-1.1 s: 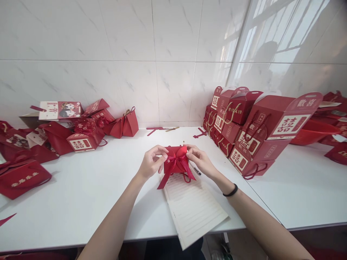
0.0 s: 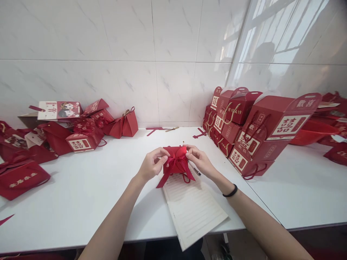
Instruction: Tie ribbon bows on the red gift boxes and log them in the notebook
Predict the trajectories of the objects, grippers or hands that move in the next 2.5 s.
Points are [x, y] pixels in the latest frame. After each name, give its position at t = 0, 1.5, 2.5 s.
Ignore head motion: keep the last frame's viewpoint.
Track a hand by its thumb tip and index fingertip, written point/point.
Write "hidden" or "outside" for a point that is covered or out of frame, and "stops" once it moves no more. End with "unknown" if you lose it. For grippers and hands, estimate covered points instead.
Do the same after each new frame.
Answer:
left hand: [169, 157]/[168, 158] [164, 152]/[164, 158] [176, 167]/[178, 147]

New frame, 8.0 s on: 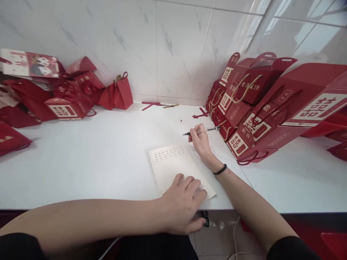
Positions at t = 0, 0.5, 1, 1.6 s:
black and clear pen: [201, 131] [203, 133] [187, 153] [188, 152]
left hand: [204, 220]/[203, 195] [186, 210]/[190, 201] [191, 212]/[200, 202] [191, 211]/[197, 203]
right hand: [192, 130]/[195, 132] [190, 129]/[186, 134] [164, 154]/[173, 160] [166, 158]/[173, 163]

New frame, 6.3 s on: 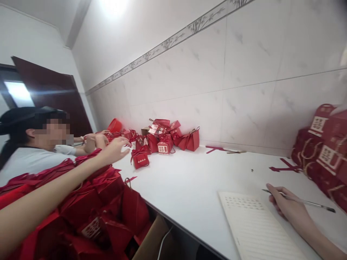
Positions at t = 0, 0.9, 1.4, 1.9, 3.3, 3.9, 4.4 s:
red gift box with ribbon bow and gold lettering: [140, 159] [142, 156] [142, 158] [140, 158] [243, 171] [245, 177] [241, 176]
black and clear pen: [298, 200] [267, 196] [267, 198] [269, 198] [269, 203] stops
left hand: [128, 149]/[130, 149] [149, 155]/[134, 154] [148, 155]/[134, 153] [146, 154]/[133, 154] [243, 185]/[236, 163] [236, 174]/[228, 165] [234, 179]/[233, 162]
right hand: [264, 184]/[271, 196] [259, 188]/[258, 185] [258, 189]/[259, 187] [260, 188]/[261, 188] [259, 172]/[258, 180] [259, 175]/[259, 177] [262, 174]/[259, 180]

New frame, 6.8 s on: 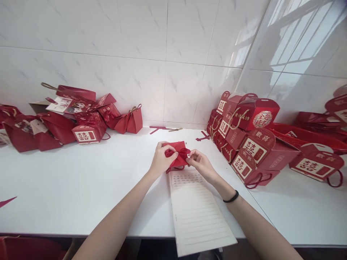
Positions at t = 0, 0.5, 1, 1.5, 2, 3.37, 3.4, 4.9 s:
left hand: [175, 153]/[176, 153] [176, 153]/[176, 154] [175, 152]/[175, 153] [173, 152]/[177, 152] [177, 154]/[180, 151] [179, 158]/[181, 157] stops
right hand: [186, 158]/[190, 158] [185, 162]/[191, 163] [186, 168]/[192, 168] [183, 184]/[181, 190] [172, 172]/[175, 187] [170, 178]/[172, 190] [170, 177]/[173, 190] [192, 152]/[194, 157]

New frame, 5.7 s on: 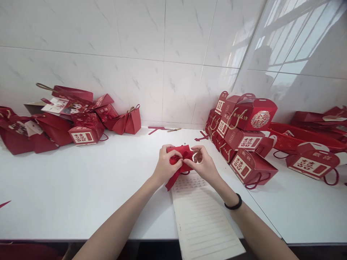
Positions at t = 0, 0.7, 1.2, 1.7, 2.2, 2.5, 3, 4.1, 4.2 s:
right hand: [186, 157]/[191, 150] [192, 154]/[191, 149] [193, 154]/[190, 153] [191, 154]/[190, 151] [191, 152]/[190, 152] [193, 152]/[191, 152] [192, 157]/[187, 154] [193, 152]/[194, 157] [192, 152]/[194, 158]

